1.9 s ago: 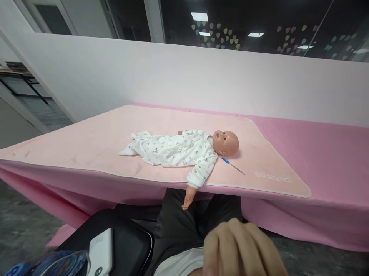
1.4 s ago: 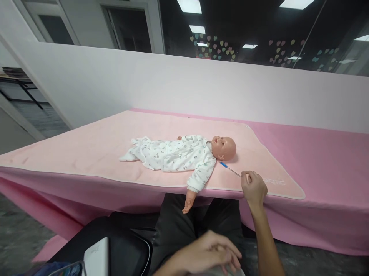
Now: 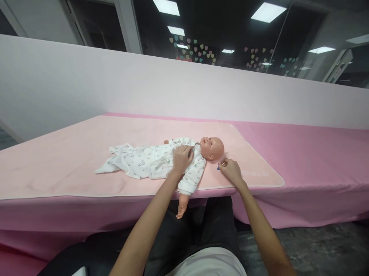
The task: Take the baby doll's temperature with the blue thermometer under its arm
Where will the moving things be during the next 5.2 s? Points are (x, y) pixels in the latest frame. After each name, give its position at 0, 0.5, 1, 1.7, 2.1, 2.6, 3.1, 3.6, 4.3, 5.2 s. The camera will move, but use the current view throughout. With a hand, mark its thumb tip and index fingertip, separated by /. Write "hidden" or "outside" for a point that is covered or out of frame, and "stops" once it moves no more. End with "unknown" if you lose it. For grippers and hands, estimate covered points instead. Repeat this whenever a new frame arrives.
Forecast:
thermometer with blue end: (221, 164) (221, 151) (220, 156) (226, 158) (244, 141) (230, 160) (226, 163) (218, 167) hidden (217, 172)
right hand: (220, 163)/(221, 167) (220, 144)/(221, 146) (225, 138)/(222, 151) (233, 140)/(232, 147) (229, 140)/(224, 150) (227, 155)/(222, 163) (233, 147)/(228, 158) (217, 169)/(213, 170) (201, 158)/(191, 152) (192, 149)/(186, 146)

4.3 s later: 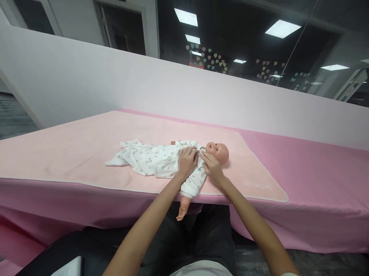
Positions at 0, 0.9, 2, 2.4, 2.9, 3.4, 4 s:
left hand: (197, 154)/(199, 153) (195, 153)/(196, 151) (196, 154)/(197, 153) (195, 154)/(196, 154) (185, 158)/(186, 156) stops
right hand: (206, 163)/(197, 156) (199, 152)/(193, 149) (202, 156)/(195, 153) (199, 154)/(193, 152) (202, 155)/(195, 151) (193, 160)/(188, 155) (191, 156)/(187, 156)

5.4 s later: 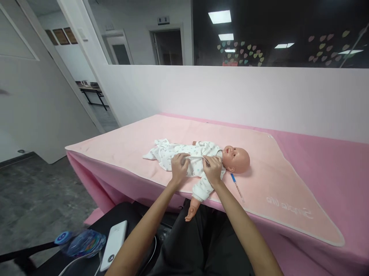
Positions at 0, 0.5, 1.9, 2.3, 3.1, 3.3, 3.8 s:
left hand: (188, 159)/(191, 158) (188, 158)/(190, 158) (181, 151)/(184, 150) (211, 157)/(211, 155) (204, 136)/(207, 135) (204, 139)/(207, 138) (208, 151)/(210, 151)
right hand: (205, 158)/(202, 159) (205, 158)/(203, 159) (224, 173)/(222, 167) (243, 194)/(241, 194) unknown

